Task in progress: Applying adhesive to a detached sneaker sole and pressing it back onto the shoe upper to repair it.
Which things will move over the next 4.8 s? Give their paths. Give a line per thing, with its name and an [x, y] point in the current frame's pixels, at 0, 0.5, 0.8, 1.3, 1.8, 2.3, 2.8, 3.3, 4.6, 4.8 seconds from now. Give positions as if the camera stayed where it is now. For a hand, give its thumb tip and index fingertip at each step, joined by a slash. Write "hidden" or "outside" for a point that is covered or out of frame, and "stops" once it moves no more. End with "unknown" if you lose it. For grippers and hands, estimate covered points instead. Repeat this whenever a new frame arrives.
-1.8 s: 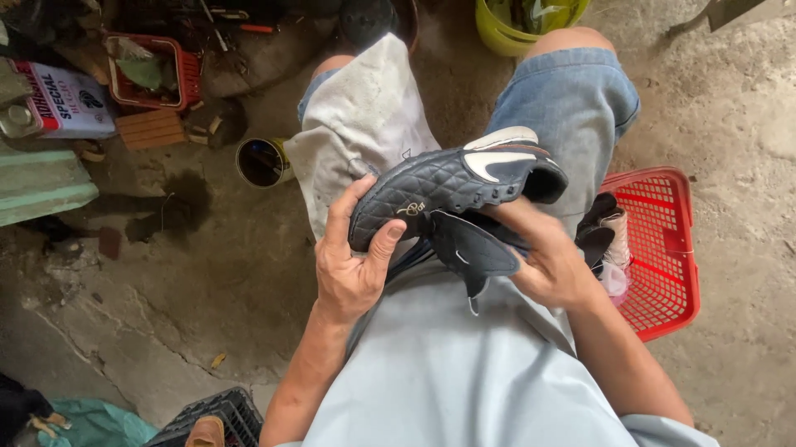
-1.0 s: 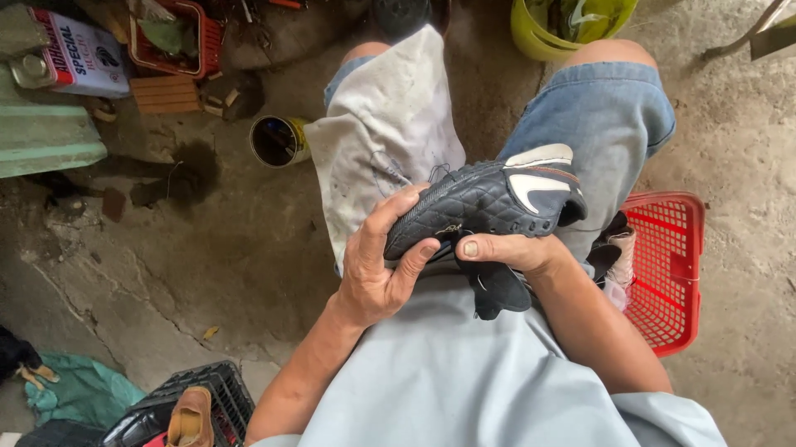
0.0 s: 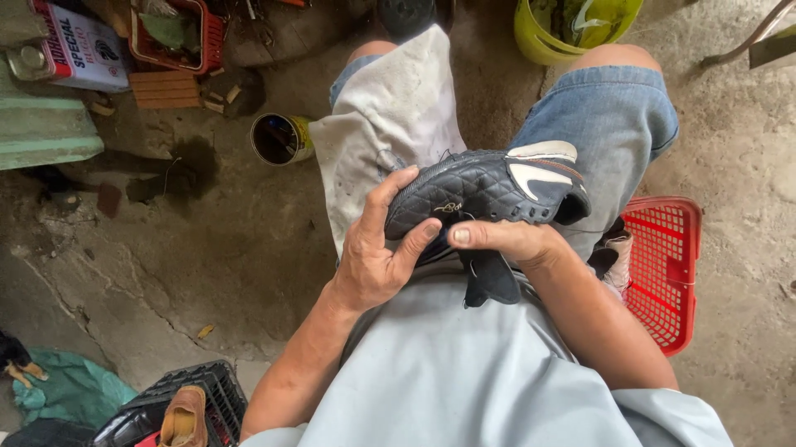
black quilted sneaker with white swoosh: [488, 192] [482, 197] [486, 200] [484, 221] [478, 216] [481, 216] [481, 212] [481, 219] [490, 220] [492, 216]
left hand: [432, 223]/[411, 167] [427, 229]/[407, 175] [434, 239]/[413, 181] [441, 257]/[414, 196] [438, 233]/[417, 181] [429, 231]/[421, 188] [424, 229]/[423, 194] [428, 247]/[420, 203] [434, 246]/[427, 215] [445, 240]/[435, 203]
right hand: [429, 224]/[416, 205] [428, 229]/[415, 216] [436, 234]/[419, 213] [438, 247]/[418, 205] [476, 196]/[428, 186] [465, 205]/[421, 187] [459, 213]/[421, 194] [438, 246]/[415, 214] [440, 203]/[424, 197] [437, 216]/[429, 203]

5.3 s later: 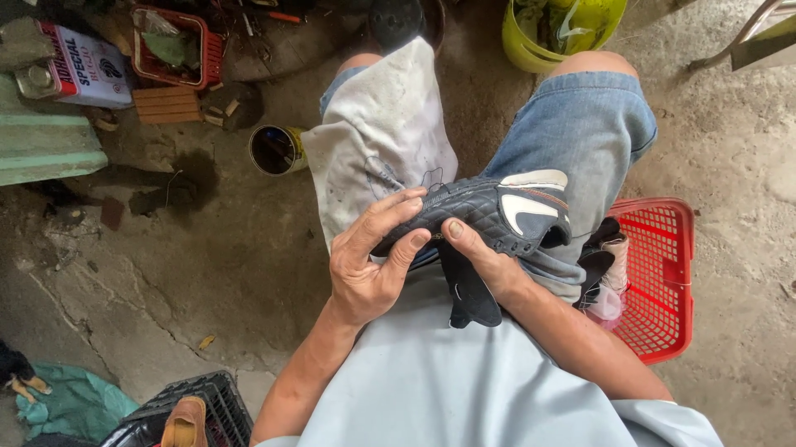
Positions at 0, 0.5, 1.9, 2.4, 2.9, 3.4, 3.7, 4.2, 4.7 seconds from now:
black quilted sneaker with white swoosh: [476, 211] [476, 209] [461, 196] [455, 182] [423, 190] [415, 181] [419, 180] [417, 180] [424, 179]
left hand: [425, 232]/[420, 201] [422, 229]/[418, 201] [413, 215]/[402, 183] [410, 199]/[396, 156] [393, 196]/[372, 166] [391, 177]/[381, 157] [393, 180]/[373, 148] [383, 182]/[371, 156] [382, 176]/[371, 158]
right hand: [436, 213]/[425, 208] [428, 187]/[432, 198] [435, 234]/[431, 209] [476, 228]/[473, 208] [387, 190]/[373, 168] [398, 171]/[391, 154] [408, 162]/[399, 146] [391, 169]/[385, 150] [396, 170]/[389, 151]

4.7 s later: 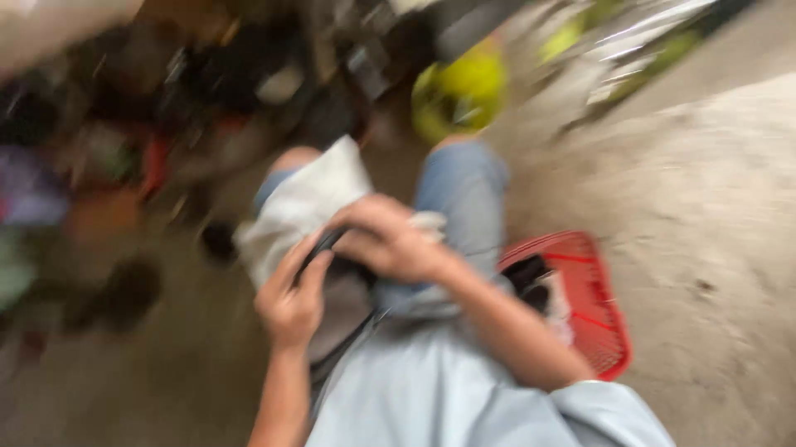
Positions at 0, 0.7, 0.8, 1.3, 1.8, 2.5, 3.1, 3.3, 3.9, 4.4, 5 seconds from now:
black quilted sneaker with white swoosh: [361, 246] [371, 257] [368, 256] [372, 261] [373, 261] [374, 257] [375, 253] [371, 255] [361, 248] stops

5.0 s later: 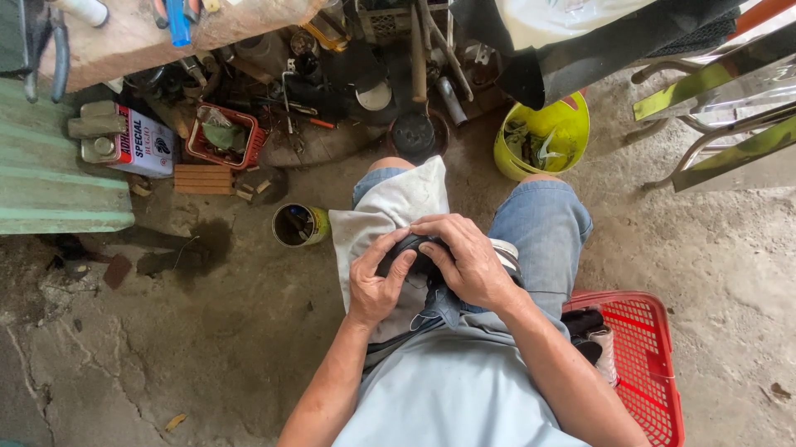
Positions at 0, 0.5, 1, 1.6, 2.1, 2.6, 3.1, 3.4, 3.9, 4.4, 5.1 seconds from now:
black quilted sneaker with white swoosh: [435, 257] [435, 257] [435, 258] [446, 262] [461, 260] [496, 266] [498, 266] [480, 257] [481, 256] [470, 260] [449, 257]
left hand: [414, 251]/[407, 229] [413, 250]/[407, 230] [413, 251]/[407, 231] [423, 261]/[411, 233] [422, 265]/[404, 243] [450, 296]/[431, 267] [461, 285]/[446, 248] [435, 268]/[426, 237] [433, 266]/[429, 243] [421, 266]/[407, 238] [410, 256]/[403, 236]
right hand: [420, 245]/[414, 229] [418, 245]/[412, 229] [418, 246]/[414, 230] [444, 265]/[443, 239] [475, 314]/[467, 302] [495, 314]/[489, 285] [505, 295]/[488, 266] [476, 276]/[458, 261] [474, 294]/[461, 296] [430, 255]/[415, 230] [418, 250]/[414, 235]

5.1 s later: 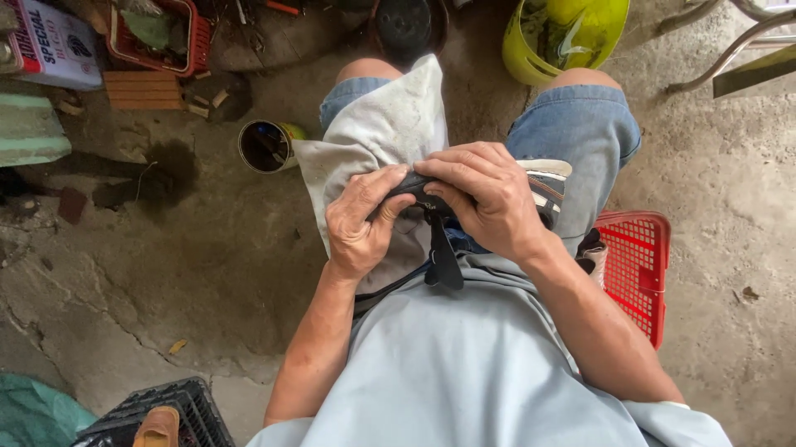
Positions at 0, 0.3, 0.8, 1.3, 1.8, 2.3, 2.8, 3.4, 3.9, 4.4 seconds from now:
black quilted sneaker with white swoosh: [463, 195] [459, 197] [463, 193] [461, 196] [468, 190] [486, 196] [503, 195] [448, 165] [417, 168] [340, 173]
left hand: [414, 195]/[405, 170] [416, 198]/[408, 173] [418, 192]/[398, 158] [410, 186]/[402, 166] [413, 188]/[398, 160] [459, 205]/[426, 148] [487, 228]/[461, 155] [418, 171]/[461, 155] [382, 189]/[442, 162] [327, 223]/[346, 122]
right hand: [424, 187]/[419, 167] [431, 188]/[422, 160] [437, 176]/[430, 153] [424, 179]/[419, 157] [427, 177]/[410, 150] [463, 171]/[454, 154] [537, 132]/[519, 114] [488, 206]/[491, 141] [500, 221]/[495, 162] [483, 263]/[465, 225]

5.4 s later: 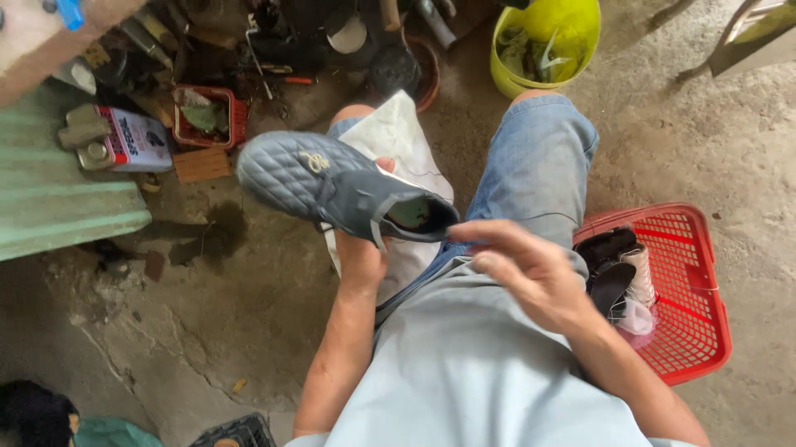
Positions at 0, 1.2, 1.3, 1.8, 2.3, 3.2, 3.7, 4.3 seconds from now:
black quilted sneaker with white swoosh: [346, 189] [505, 203] [513, 210] [518, 204] [519, 203] [513, 204] [517, 202] [517, 198]
left hand: [360, 227]/[372, 168] [442, 265]/[436, 202] [454, 274]/[446, 206] [473, 271]/[462, 203] [471, 270]/[458, 204] [477, 273]/[459, 205] [476, 273]/[462, 206] [451, 256]/[462, 216]
right hand: [478, 253]/[458, 226] [492, 252]/[489, 234] [476, 263]/[473, 248] [486, 235]/[483, 215] [480, 236]/[481, 216] [478, 225]/[475, 216] [495, 217]/[487, 209] [516, 201]/[498, 195]

